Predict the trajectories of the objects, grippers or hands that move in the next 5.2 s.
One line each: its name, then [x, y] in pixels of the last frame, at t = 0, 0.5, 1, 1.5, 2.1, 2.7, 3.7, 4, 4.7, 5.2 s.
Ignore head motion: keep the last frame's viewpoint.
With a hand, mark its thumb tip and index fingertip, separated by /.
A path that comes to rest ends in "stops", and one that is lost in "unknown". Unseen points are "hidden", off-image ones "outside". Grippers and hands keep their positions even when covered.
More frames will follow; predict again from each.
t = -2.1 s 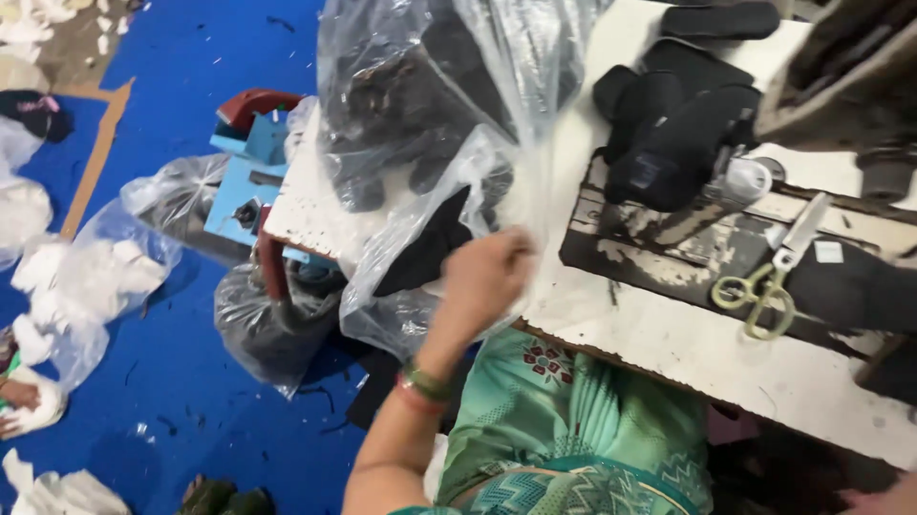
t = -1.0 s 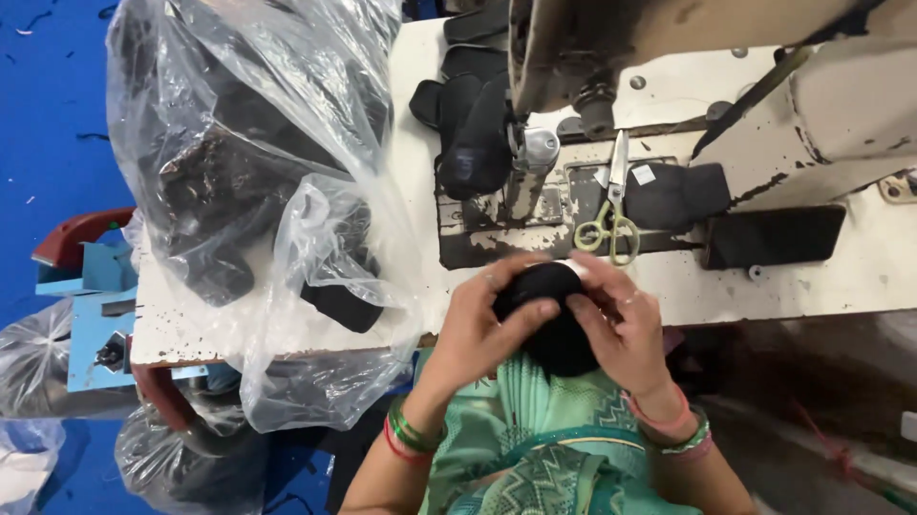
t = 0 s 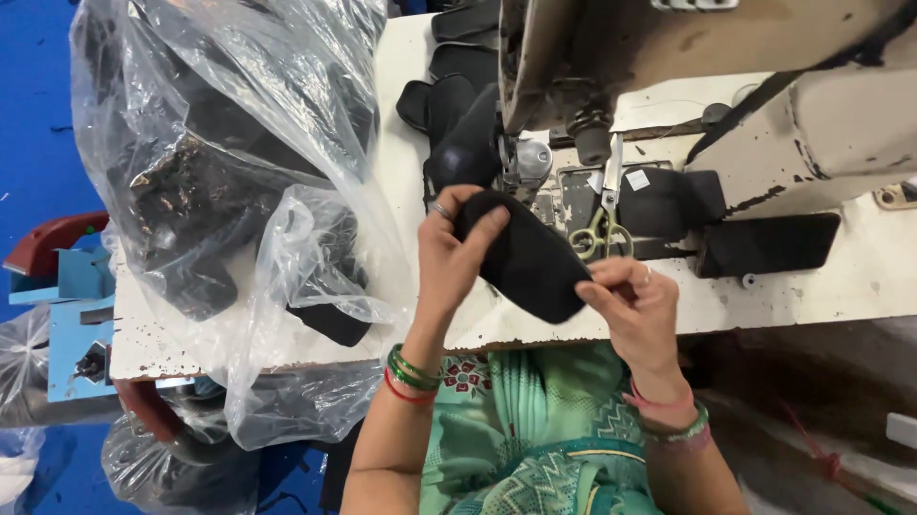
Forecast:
black fabric shoe tongue: [524, 257] [486, 196] [476, 180] [473, 172] [470, 149] [451, 187] [448, 198] [468, 223] [473, 210] [449, 177]
left hand: [504, 215]/[494, 202] [481, 148]/[469, 132] [494, 216]/[485, 170] [501, 228]/[485, 158] [500, 199]/[480, 130] [492, 217]/[475, 180] [436, 215]/[384, 188] [461, 254]/[443, 232] [491, 243]/[455, 231] [469, 207]/[424, 193]
right hand: [584, 289]/[595, 283] [524, 234]/[549, 215] [666, 199]/[672, 189] [896, 187]/[910, 178] [575, 303]/[576, 290] [511, 240]/[504, 230] [511, 195]/[504, 212] [511, 218]/[498, 220] [523, 211]/[542, 195] [708, 190]/[720, 183]

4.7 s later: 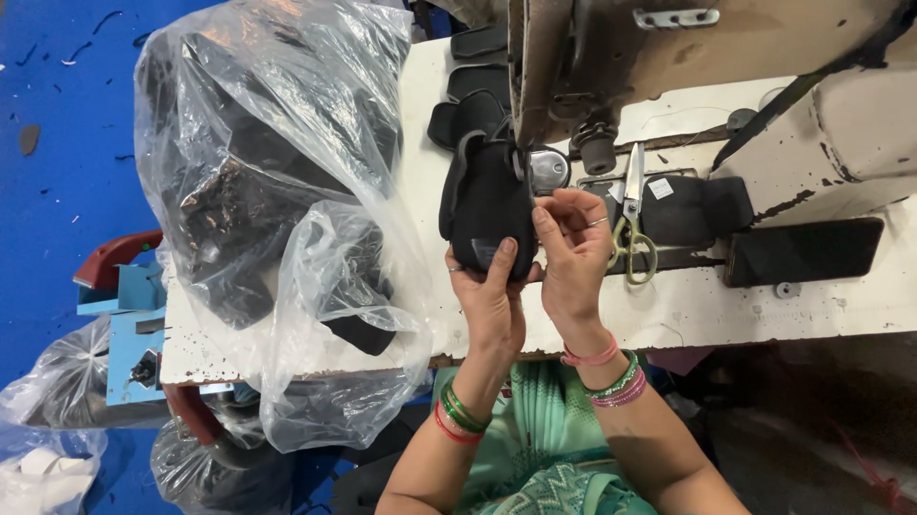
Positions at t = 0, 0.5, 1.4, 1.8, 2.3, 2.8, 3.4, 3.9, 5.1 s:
black fabric shoe tongue: [491, 212] [466, 180] [489, 69] stops
black fabric shoe tongue: [360, 332] hidden hidden [343, 310] [515, 304] [555, 328] [537, 258] [500, 183] [492, 153]
small clear plastic bag: [341, 326] [341, 326] [328, 312] [331, 302] [342, 318] stops
left hand: [509, 243]/[475, 232] [488, 208]/[445, 196] [398, 320]/[407, 305] [349, 310]/[292, 299] [524, 397]/[510, 322] [537, 308]/[529, 275] [522, 220]/[510, 206] [491, 137]/[480, 123] [513, 199]/[497, 152]
right hand: [540, 213]/[558, 197] [722, 188]/[734, 181] [790, 302]/[788, 290] [634, 275]/[629, 271] [558, 308]/[550, 274] [594, 349]/[604, 324] [589, 293]/[604, 287] [540, 212]/[569, 202] [881, 161]/outside

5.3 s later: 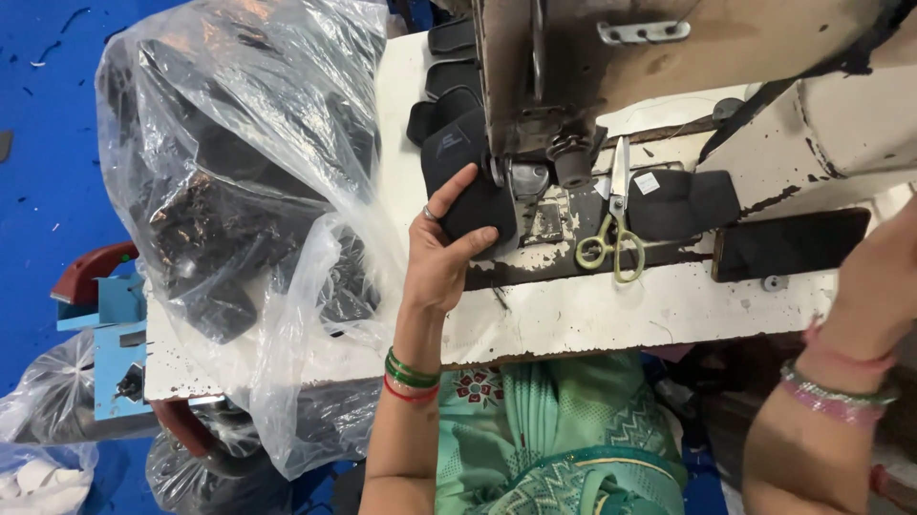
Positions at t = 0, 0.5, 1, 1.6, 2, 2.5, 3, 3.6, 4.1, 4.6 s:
black fabric shoe tongue: [468, 183] [457, 163] [446, 172] [448, 202] [447, 199] [452, 193] [466, 238] [472, 227] [449, 197] [437, 183]
left hand: [496, 238]/[473, 174] [490, 213]/[467, 149] [506, 210]/[457, 157] [501, 222]/[459, 182] [501, 217]/[460, 180] [414, 208]/[377, 190] [452, 258]/[427, 221] [487, 264]/[442, 227] [467, 225]/[416, 183] [465, 207]/[415, 154]
right hand: [896, 185]/[894, 176] [573, 306]/[561, 318] [789, 242]/[763, 257] [673, 36]/[664, 28] [635, 193]/[633, 185] [551, 247]/[543, 238] [500, 225]/[502, 218] [519, 230]/[541, 202] [859, 180]/[849, 184] [876, 177]/[869, 167]

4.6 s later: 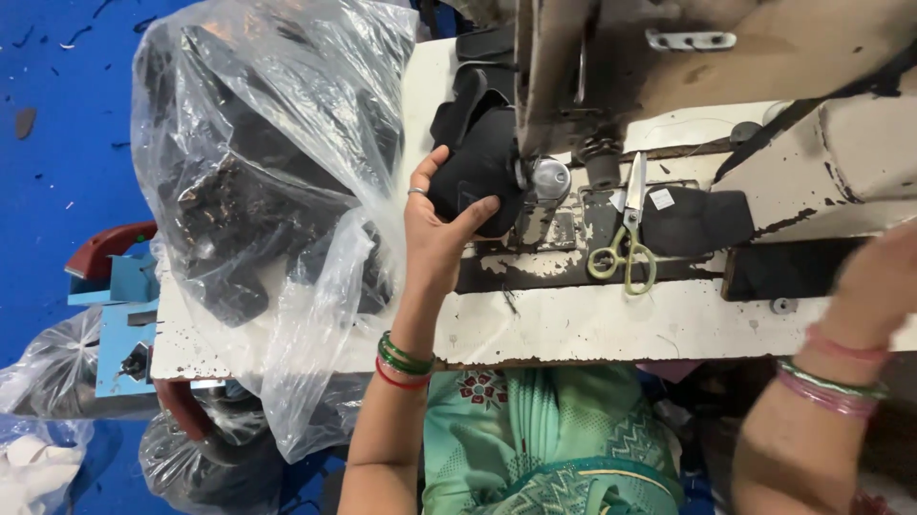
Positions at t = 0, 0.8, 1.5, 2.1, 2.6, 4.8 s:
black fabric shoe tongue: [458, 109] [504, 109] [487, 115] hidden hidden hidden
black fabric shoe tongue: [477, 175] [508, 198] stops
black fabric shoe tongue: hidden [375, 312] [426, 322] [503, 338] [507, 369] [508, 197]
chain of stitched black fabric pieces: [484, 72] [549, 44] [504, 74] stops
small clear plastic bag: [332, 338] [363, 319] [332, 347] [341, 342] stops
left hand: [496, 202]/[448, 148] [383, 315]/[347, 295] [354, 342]/[341, 328] [442, 378]/[477, 372] [487, 349]/[466, 319] [524, 240]/[511, 174]
right hand: [903, 199]/[897, 189] [614, 97]/[623, 82] [405, 349]/[386, 328] [575, 362]/[542, 317] [579, 401]/[574, 379] unknown

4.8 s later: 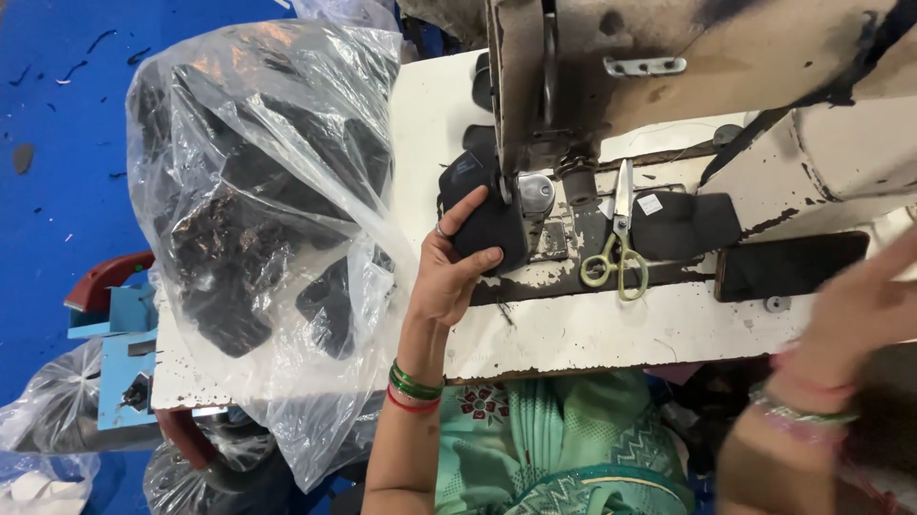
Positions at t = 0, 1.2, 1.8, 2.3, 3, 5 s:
black fabric shoe tongue: [483, 215] [450, 224] [463, 224] [452, 224] [473, 249] [465, 196]
left hand: [501, 255]/[486, 192] [494, 248]/[476, 212] [453, 233]/[432, 205] [437, 236]/[405, 211] [484, 278]/[453, 262] [370, 351]/[379, 338]

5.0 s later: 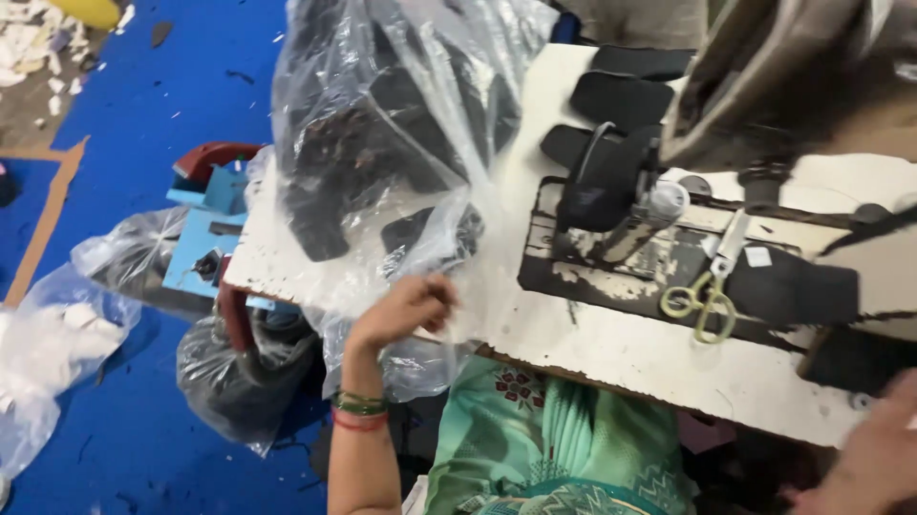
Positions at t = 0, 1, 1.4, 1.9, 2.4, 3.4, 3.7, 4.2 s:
black fabric shoe tongue: hidden hidden [438, 300] [533, 312] [594, 378] [619, 221] [615, 217] [618, 203]
left hand: [441, 305]/[451, 297] [439, 300]/[424, 256] [425, 325]/[420, 288] [538, 355]/[524, 304] [580, 340]/[583, 322] [629, 169]/[621, 160] [603, 210]/[582, 170] [634, 235]/[628, 184]
right hand: [892, 381]/[899, 376] [561, 385]/[559, 371] [490, 322]/[495, 294] [572, 353]/[587, 317] [647, 422]/[657, 404] [657, 260]/[690, 250] [643, 260]/[671, 252] outside

